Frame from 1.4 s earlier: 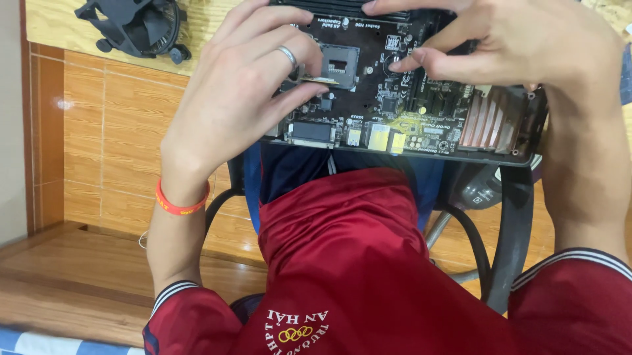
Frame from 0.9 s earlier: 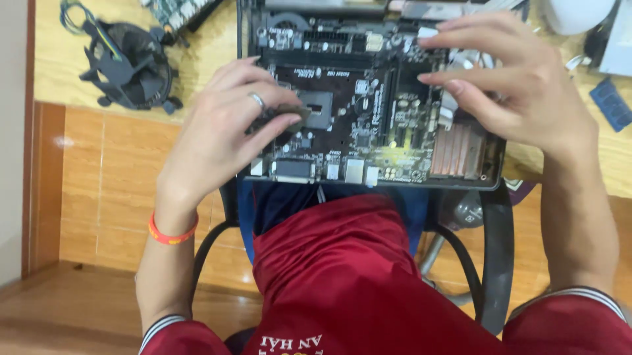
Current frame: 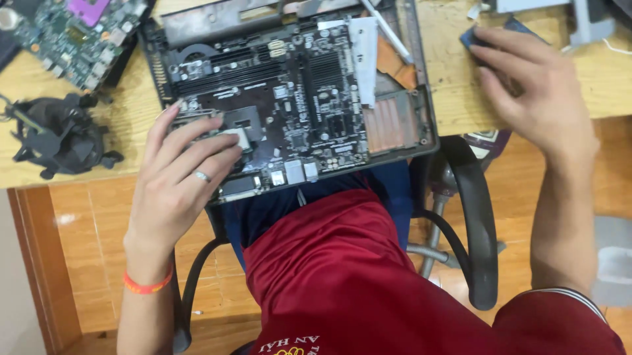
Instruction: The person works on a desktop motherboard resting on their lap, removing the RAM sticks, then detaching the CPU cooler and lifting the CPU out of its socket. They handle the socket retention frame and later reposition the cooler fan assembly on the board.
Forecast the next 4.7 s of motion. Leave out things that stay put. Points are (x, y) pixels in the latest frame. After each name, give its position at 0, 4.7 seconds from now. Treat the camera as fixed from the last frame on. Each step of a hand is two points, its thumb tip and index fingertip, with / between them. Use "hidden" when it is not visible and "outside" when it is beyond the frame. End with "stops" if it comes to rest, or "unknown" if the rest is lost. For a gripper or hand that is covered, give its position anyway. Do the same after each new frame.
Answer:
left hand: (234, 163)/(236, 151) (238, 166)/(211, 147)
right hand: (484, 73)/(478, 49) (390, 46)/(393, 24)

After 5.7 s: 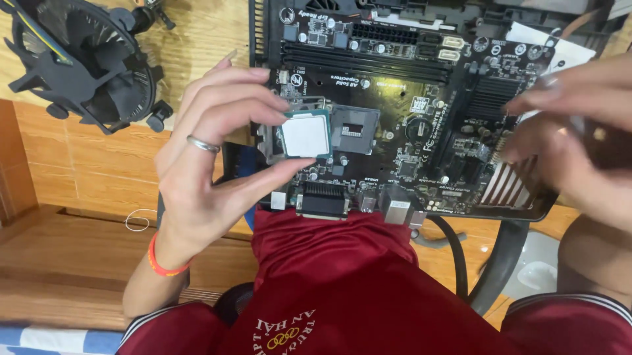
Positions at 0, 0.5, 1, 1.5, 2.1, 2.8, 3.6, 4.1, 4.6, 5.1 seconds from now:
square CPU chip: (305, 135) (307, 138) (307, 137) (308, 143) (307, 145) (309, 141) (315, 133) (321, 132) (317, 137) (314, 146)
silver precision screwdriver: (548, 84) (513, 195) (482, 142) (486, 149) (476, 154) (478, 146) (477, 148) (517, 102) (523, 114) (429, 128)
left hand: (306, 158)/(275, 116) (313, 164)/(286, 118) (312, 160)/(287, 119) (312, 163)/(283, 136) (309, 161)/(283, 140) (300, 161)/(286, 136) (298, 157)/(275, 127) (300, 162)/(278, 129) (304, 164)/(278, 131) (312, 163)/(290, 141)
right hand: (553, 137)/(533, 94) (488, 174)/(452, 176) (420, 138)/(419, 128) (426, 144)/(422, 138) (425, 157)/(417, 147) (428, 154)/(410, 135) (422, 162)/(410, 145) (452, 118)/(434, 91) (468, 152)/(457, 117) (424, 144)/(473, 143)

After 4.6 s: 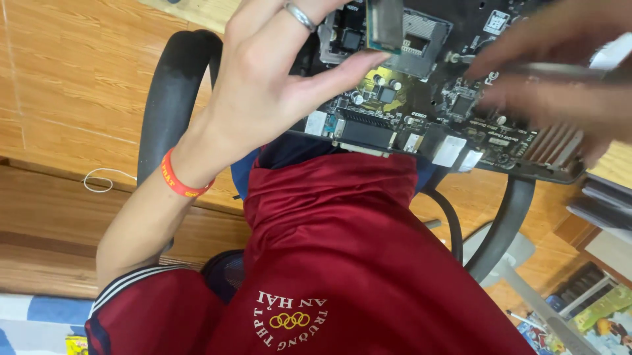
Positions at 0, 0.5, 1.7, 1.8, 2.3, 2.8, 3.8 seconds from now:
square CPU chip: (384, 23) (384, 27) (388, 6) (389, 9) (392, 20) (397, 8) outside
silver precision screwdriver: (543, 69) (476, 57) hidden hidden (517, 24) outside hidden
left hand: (354, 67)/(349, 1) (368, 60)/(369, 5) (376, 35)/outside (379, 38)/outside (385, 51)/outside (391, 32)/outside (455, 135)/(481, 101)
right hand: (486, 107)/(474, 77) (466, 74)/(515, 73) (503, 52)/(504, 58) (498, 52)/(499, 54) (521, 55)/(548, 35) (537, 9)/outside (449, 93)/(469, 66)

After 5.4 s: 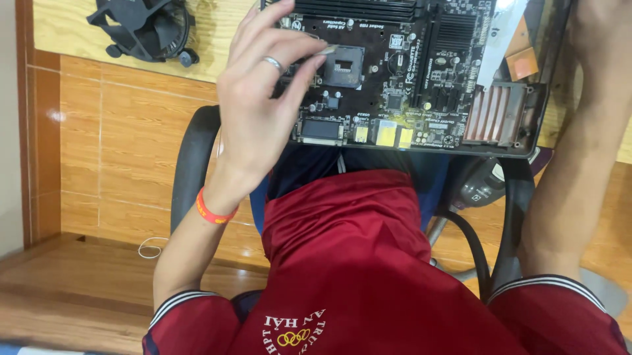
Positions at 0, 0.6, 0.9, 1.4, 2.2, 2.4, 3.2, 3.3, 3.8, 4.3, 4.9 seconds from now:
square CPU chip: (326, 50) (321, 83) (349, 128) (345, 75) (340, 65) (342, 69) (338, 66) stops
left hand: (319, 62)/(318, 47) (306, 104)/(312, 92) (330, 149)/(371, 163) (264, 45)/(249, 12) (273, 50)/(257, 29) (272, 54)/(257, 29) (271, 55)/(258, 35) (269, 57)/(260, 34) (272, 54)/(258, 34) (270, 54)/(257, 37) (320, 98)/(321, 63)

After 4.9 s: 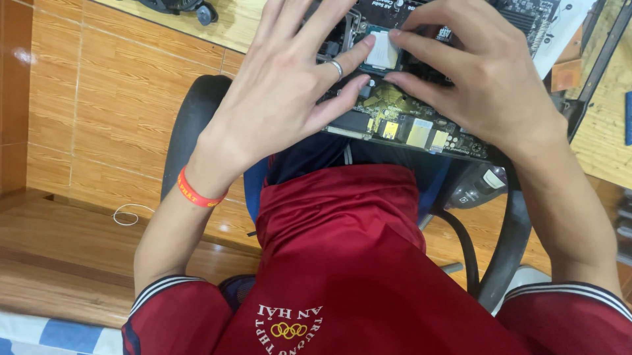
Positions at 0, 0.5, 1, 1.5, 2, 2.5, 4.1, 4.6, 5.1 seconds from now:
metal CPU socket retention frame: (341, 35) (342, 33) (345, 30) hidden hidden hidden (391, 49) stops
thin metal socket lever: outside outside outside outside outside outside outside (398, 20) (403, 20)
left hand: (361, 82)/(370, 43) (360, 82)/(365, 39) (362, 80)/(367, 17) (366, 75)/(375, 13) (366, 77)/(366, 17) (365, 75)/(368, 16) (348, 77)/(369, 50) (354, 87)/(368, 56) (357, 89)/(372, 50)
right hand: (402, 74)/(405, 41) (400, 79)/(407, 40) (397, 74)/(402, 28) (398, 74)/(407, 36) (404, 72)/(405, 36) (401, 73)/(401, 36) (510, 26)/(514, 19) (456, 53)/(443, 34) (444, 58)/(423, 37)

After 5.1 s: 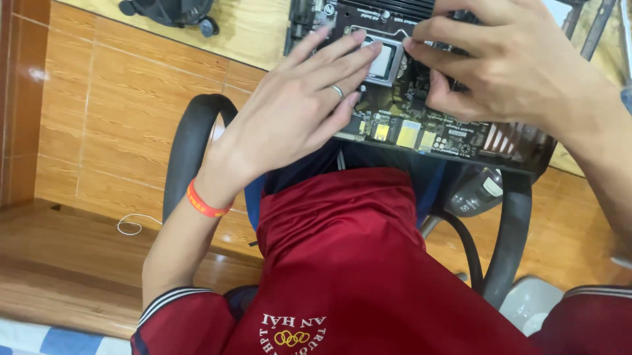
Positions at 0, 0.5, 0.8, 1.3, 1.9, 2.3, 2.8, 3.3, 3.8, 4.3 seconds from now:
thin metal socket lever: (389, 34) (376, 32) (377, 32) (348, 26) (366, 26) (376, 28) (388, 32) (393, 33) (399, 39) (399, 39)
left hand: (351, 98)/(365, 61) (325, 78)/(336, 36) (325, 82)/(341, 43) (326, 85)/(345, 46) (334, 93)/(353, 60) (330, 92)/(350, 58) (342, 91)/(375, 37) (374, 89)/(385, 31) (381, 97)/(388, 34) (280, 53)/(287, 8)
right hand: (433, 67)/(413, 48) (415, 68)/(405, 40) (412, 65)/(413, 39) (386, 36)/(371, 17) (419, 45)/(408, 31) (422, 55)/(406, 39) (439, 64)/(417, 44) (432, 63)/(420, 38) (505, 42)/(497, 27) (498, 44)/(492, 21)

